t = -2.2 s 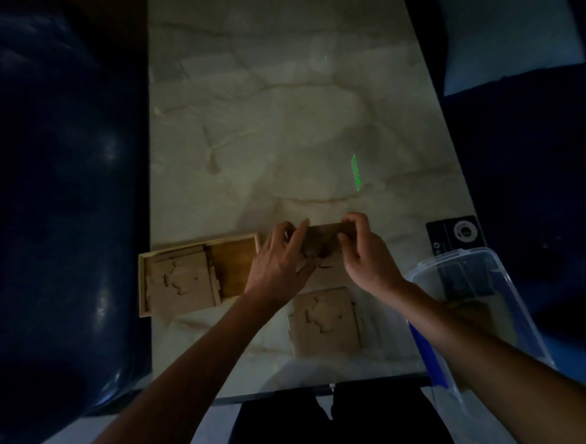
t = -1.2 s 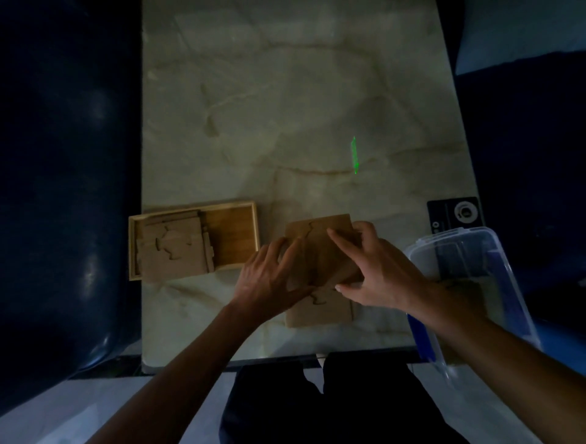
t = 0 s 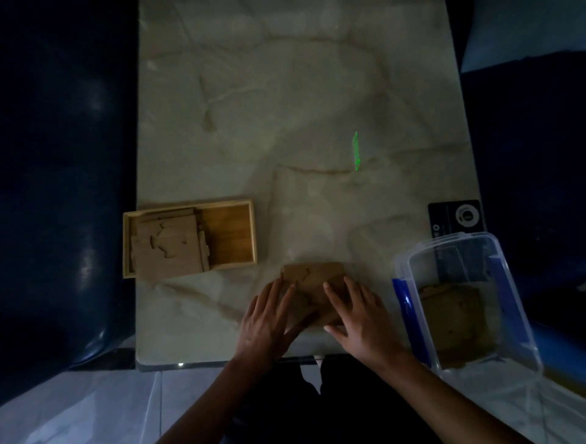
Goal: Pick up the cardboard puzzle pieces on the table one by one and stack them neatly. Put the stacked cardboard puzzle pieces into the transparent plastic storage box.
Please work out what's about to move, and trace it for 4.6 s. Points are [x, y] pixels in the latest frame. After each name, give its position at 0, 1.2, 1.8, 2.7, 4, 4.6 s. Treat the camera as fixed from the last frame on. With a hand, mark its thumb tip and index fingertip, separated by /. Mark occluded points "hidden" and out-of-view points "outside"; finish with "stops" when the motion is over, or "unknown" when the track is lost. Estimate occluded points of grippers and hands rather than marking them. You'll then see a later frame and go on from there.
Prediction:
brown cardboard puzzle pieces: [313, 292] [313, 295] [314, 294] [318, 300] [266, 313] [317, 338]
left hand: [307, 325]/[291, 285] [307, 335]/[298, 283] [300, 295]/[273, 272] [304, 295]/[292, 294] [257, 301]/[262, 287] [319, 323]/[323, 313]
right hand: [327, 331]/[331, 283] [328, 332]/[322, 282] [334, 330]/[322, 278] [325, 320]/[332, 272] [273, 297]/[316, 259] [300, 380]/[321, 289]

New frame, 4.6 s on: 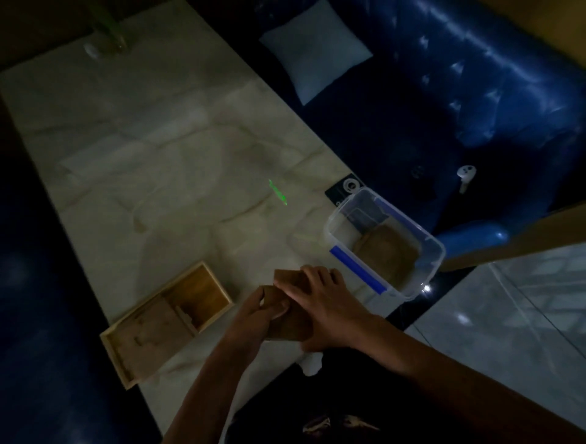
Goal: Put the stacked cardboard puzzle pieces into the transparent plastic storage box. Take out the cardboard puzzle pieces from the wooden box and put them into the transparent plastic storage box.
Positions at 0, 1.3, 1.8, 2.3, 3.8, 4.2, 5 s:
brown cardboard puzzle pieces: [289, 307] [389, 241] [390, 248] [389, 255] stops
left hand: [290, 301]/[288, 293] [379, 223]/[374, 225] [380, 233]/[378, 234] [380, 242]/[368, 237] [228, 309]/[215, 294] [149, 367]/[132, 348] [131, 359]/[130, 351]
right hand: [302, 350]/[277, 278] [436, 246]/[451, 229] [431, 262]/[437, 242] [429, 263]/[442, 239] [312, 287]/[307, 265] [223, 324]/[217, 300] [172, 327]/[182, 303]

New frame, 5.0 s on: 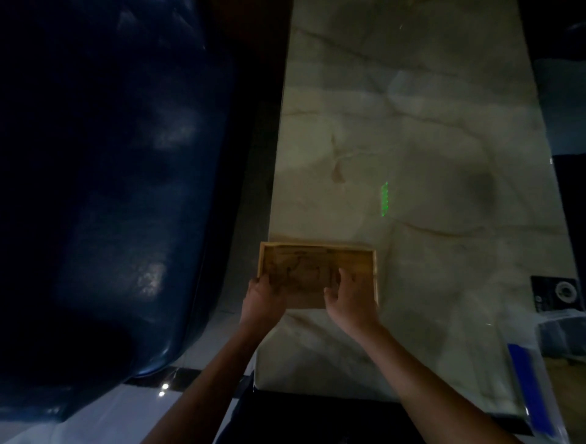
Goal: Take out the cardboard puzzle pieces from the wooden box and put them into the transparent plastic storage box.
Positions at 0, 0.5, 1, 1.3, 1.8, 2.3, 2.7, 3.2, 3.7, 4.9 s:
stack of cardboard puzzle pieces: [302, 278] [301, 277] [306, 280] [309, 281] [314, 268] [316, 276] [315, 271] [318, 273] [316, 275] [328, 299]
left hand: [283, 286]/[280, 276] [287, 280]/[283, 275] [282, 279]/[282, 279] [288, 277]/[282, 269] [292, 271]/[293, 257] [295, 283]/[293, 259] [304, 279]/[296, 255] [298, 274]/[299, 264] [297, 274]/[298, 267] [317, 296]/[311, 281]
right hand: [326, 288]/[340, 272] [319, 279]/[330, 281] [322, 280]/[327, 281] [327, 281]/[329, 279] [333, 278]/[342, 269] [334, 283]/[337, 260] [328, 281]/[334, 263] [327, 280]/[335, 273] [327, 282]/[336, 272] [346, 302]/[344, 290]

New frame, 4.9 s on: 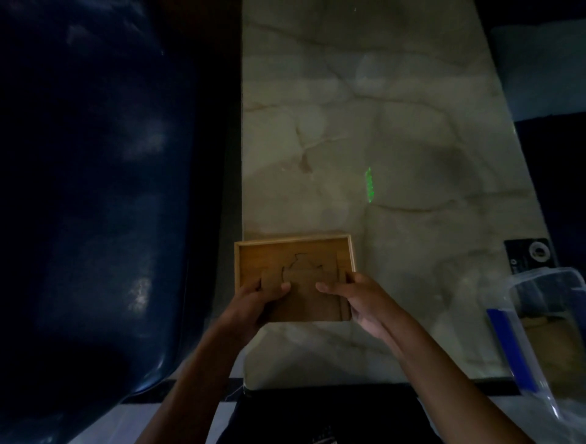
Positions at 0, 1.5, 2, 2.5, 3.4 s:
stack of cardboard puzzle pieces: [305, 289] [549, 341] outside [570, 360] [555, 357]
left hand: [288, 288]/[284, 274] [530, 324]/[517, 319] [579, 333]/[569, 329] [561, 341]/[548, 334] [542, 333]/[530, 324]
right hand: [317, 290]/[318, 278] [564, 354]/[551, 341] outside outside outside

